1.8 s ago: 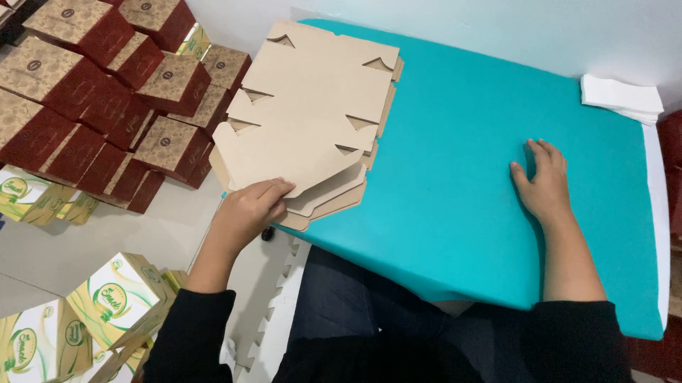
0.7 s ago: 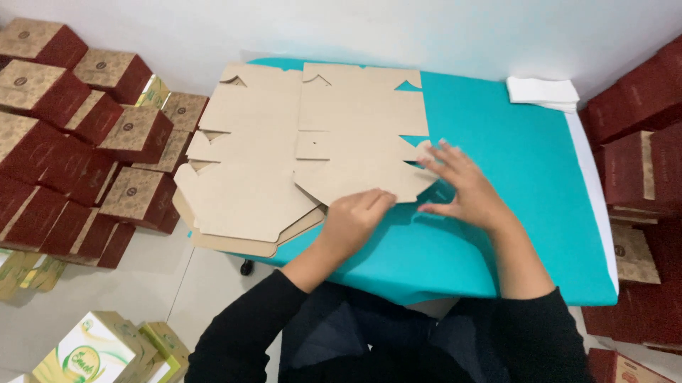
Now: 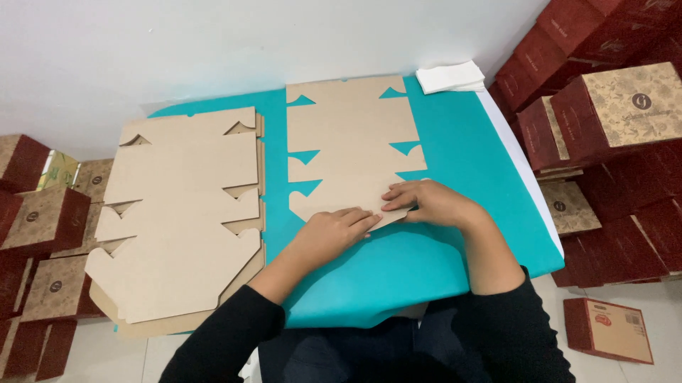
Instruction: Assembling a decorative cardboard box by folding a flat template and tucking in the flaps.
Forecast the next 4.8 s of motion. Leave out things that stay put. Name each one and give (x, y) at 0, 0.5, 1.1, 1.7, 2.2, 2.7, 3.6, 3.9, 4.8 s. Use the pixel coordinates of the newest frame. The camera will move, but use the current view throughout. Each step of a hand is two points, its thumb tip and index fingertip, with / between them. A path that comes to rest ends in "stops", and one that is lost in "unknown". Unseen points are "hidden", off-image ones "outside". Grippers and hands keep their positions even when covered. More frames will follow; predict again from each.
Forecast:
red and tan cardboard box template: (354, 152) (350, 148) (344, 155) (341, 150) (339, 152) (341, 152) (341, 149) (338, 139) (345, 134)
left hand: (370, 232)/(375, 217) (368, 239)/(369, 213) (353, 250)/(357, 216) (351, 227)/(349, 224) (337, 237)/(339, 198) (336, 240)/(340, 198) (335, 227)/(338, 206) (320, 192)/(318, 172) (344, 205)/(338, 172)
right hand: (400, 223)/(385, 209) (385, 239)/(385, 211) (387, 244)/(380, 215) (378, 223)/(381, 221) (337, 237)/(341, 189) (377, 234)/(380, 168) (406, 217)/(392, 192) (403, 172)/(401, 167) (380, 147)/(382, 133)

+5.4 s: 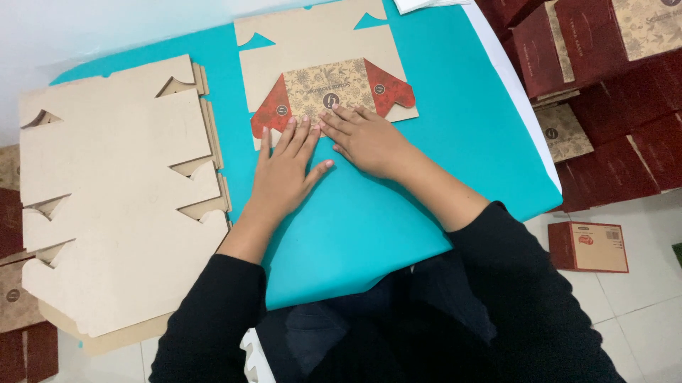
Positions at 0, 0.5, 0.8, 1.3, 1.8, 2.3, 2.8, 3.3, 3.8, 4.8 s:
red and tan cardboard box template: (323, 70) (324, 71) (324, 74) (328, 78) (326, 77) (338, 94) (339, 94) (329, 88) stops
left hand: (333, 162)/(318, 128) (333, 162)/(318, 124) (314, 145)/(287, 105) (266, 123)/(256, 115) (254, 117)/(243, 109) (288, 131)/(265, 100) (285, 139)/(287, 98) (339, 173)/(327, 133) (329, 176)/(328, 145) (304, 150)/(258, 110)
right hand: (338, 145)/(325, 125) (381, 128)/(380, 121) (384, 126)/(382, 106) (409, 95)/(409, 89) (400, 119)/(401, 105) (408, 85)/(404, 85) (394, 99)/(395, 90) (371, 93)/(373, 71) (353, 155)/(345, 140) (408, 117)/(421, 110)

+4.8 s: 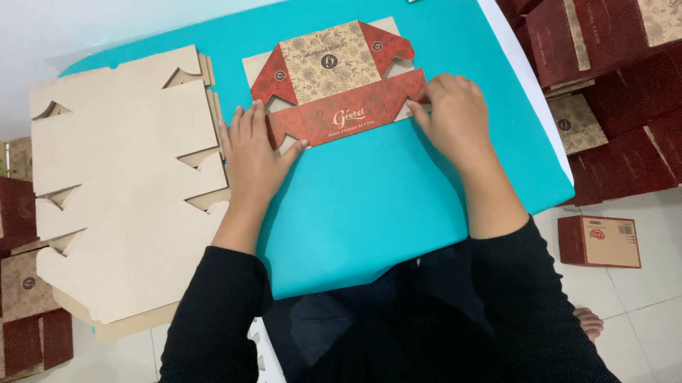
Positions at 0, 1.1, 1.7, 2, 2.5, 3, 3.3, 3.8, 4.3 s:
red and tan cardboard box template: (337, 83) (345, 81) (351, 84) (348, 88) (344, 104) (330, 93) (347, 109) (346, 140) (344, 122)
left hand: (307, 143)/(262, 103) (242, 133)/(226, 109) (284, 132)/(281, 122) (276, 127)/(272, 123) (276, 144)/(271, 140) (289, 131)/(245, 100) (302, 149)/(267, 101) (304, 197)/(257, 151) (342, 198)/(332, 162)
right hand: (412, 109)/(425, 102) (419, 94)/(423, 83) (425, 93)/(428, 85) (425, 95)/(424, 87) (420, 118)/(419, 113) (391, 104)/(406, 68) (413, 117)/(417, 87) (414, 170)/(418, 118) (414, 149)/(429, 103)

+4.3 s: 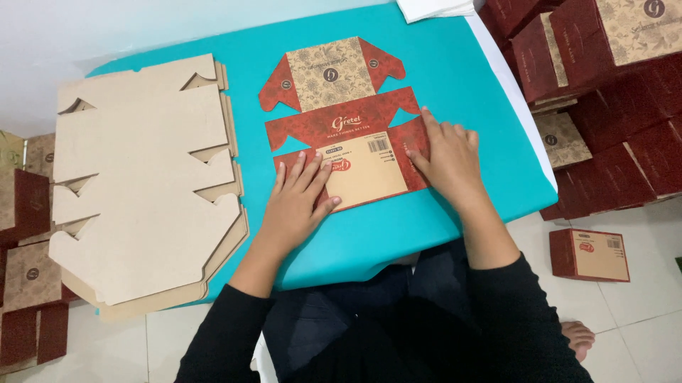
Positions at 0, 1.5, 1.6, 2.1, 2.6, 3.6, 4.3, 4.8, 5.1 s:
red and tan cardboard box template: (344, 128) (352, 124) (353, 126) (362, 84) (381, 65) (373, 101) (359, 110) (362, 110) (366, 110)
left hand: (340, 199)/(331, 165) (285, 89)/(259, 67) (284, 75)/(262, 58) (277, 4)/outside (218, 25)/(206, 7) (276, 170)/(272, 149) (277, 159)/(269, 154) (280, 158)/(280, 149) (282, 160)/(276, 148)
right hand: (410, 156)/(424, 112) (429, 198)/(424, 182) (430, 199)/(426, 183) (445, 167)/(469, 124) (485, 107)/(475, 83) (326, 191)/(318, 156) (312, 136)/(330, 141) (296, 153)/(315, 149) (311, 154)/(331, 152)

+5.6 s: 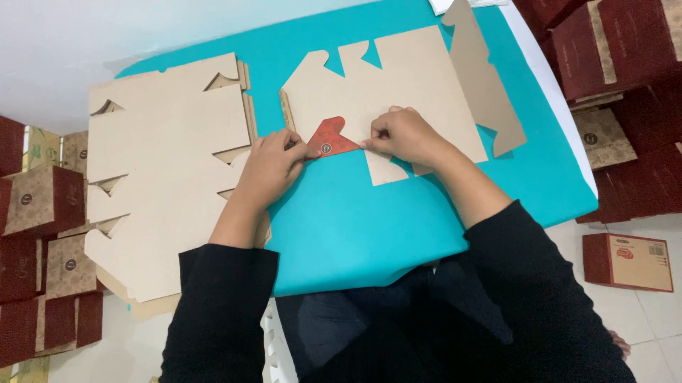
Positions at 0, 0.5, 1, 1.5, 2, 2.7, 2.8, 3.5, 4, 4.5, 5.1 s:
red and tan cardboard box template: (392, 102) (396, 98) (393, 95) (391, 97) (390, 97) (391, 95) (379, 96) (363, 106) (356, 101) (356, 96) (349, 93)
left hand: (305, 159)/(305, 162) (345, 147)/(333, 133) (347, 146)/(341, 144) (366, 163)/(359, 147) (370, 162)/(359, 145) (352, 145)/(350, 138) (337, 146)/(337, 139) (356, 145)/(353, 131) (349, 138)/(351, 131) (356, 148)/(353, 139) (363, 159)/(362, 138)
right hand: (365, 147)/(379, 149) (399, 155)/(396, 132) (390, 138)/(394, 136) (378, 136)/(396, 133) (369, 141)/(389, 131) (428, 107)/(438, 94) (446, 110)/(456, 88) (439, 120)/(440, 100) (445, 147)/(427, 123) (434, 138)/(433, 135) (421, 130)/(434, 129)

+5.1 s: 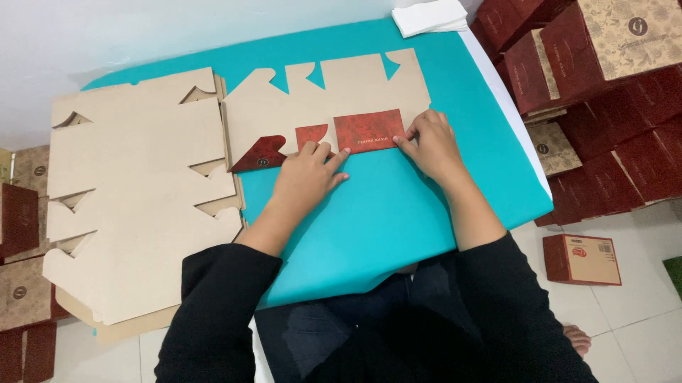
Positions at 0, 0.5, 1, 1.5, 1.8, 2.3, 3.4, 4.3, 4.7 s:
red and tan cardboard box template: (330, 109) (332, 113) (333, 108) (337, 108) (335, 111) (338, 109) (336, 109) (370, 161) (382, 164)
left hand: (345, 172)/(344, 151) (348, 174)/(343, 153) (349, 175)/(344, 152) (342, 162)/(344, 149) (340, 156)/(342, 149) (344, 157)/(348, 148) (424, 167)/(414, 144) (438, 286)/(441, 223) (442, 288)/(421, 242)
right hand: (398, 144)/(411, 143) (365, 165)/(353, 159) (387, 153)/(386, 149) (449, 145)/(436, 133) (457, 151)/(437, 136) (441, 138)/(453, 138) (451, 134)/(456, 139) (445, 148)/(424, 140) (426, 174)/(420, 151)

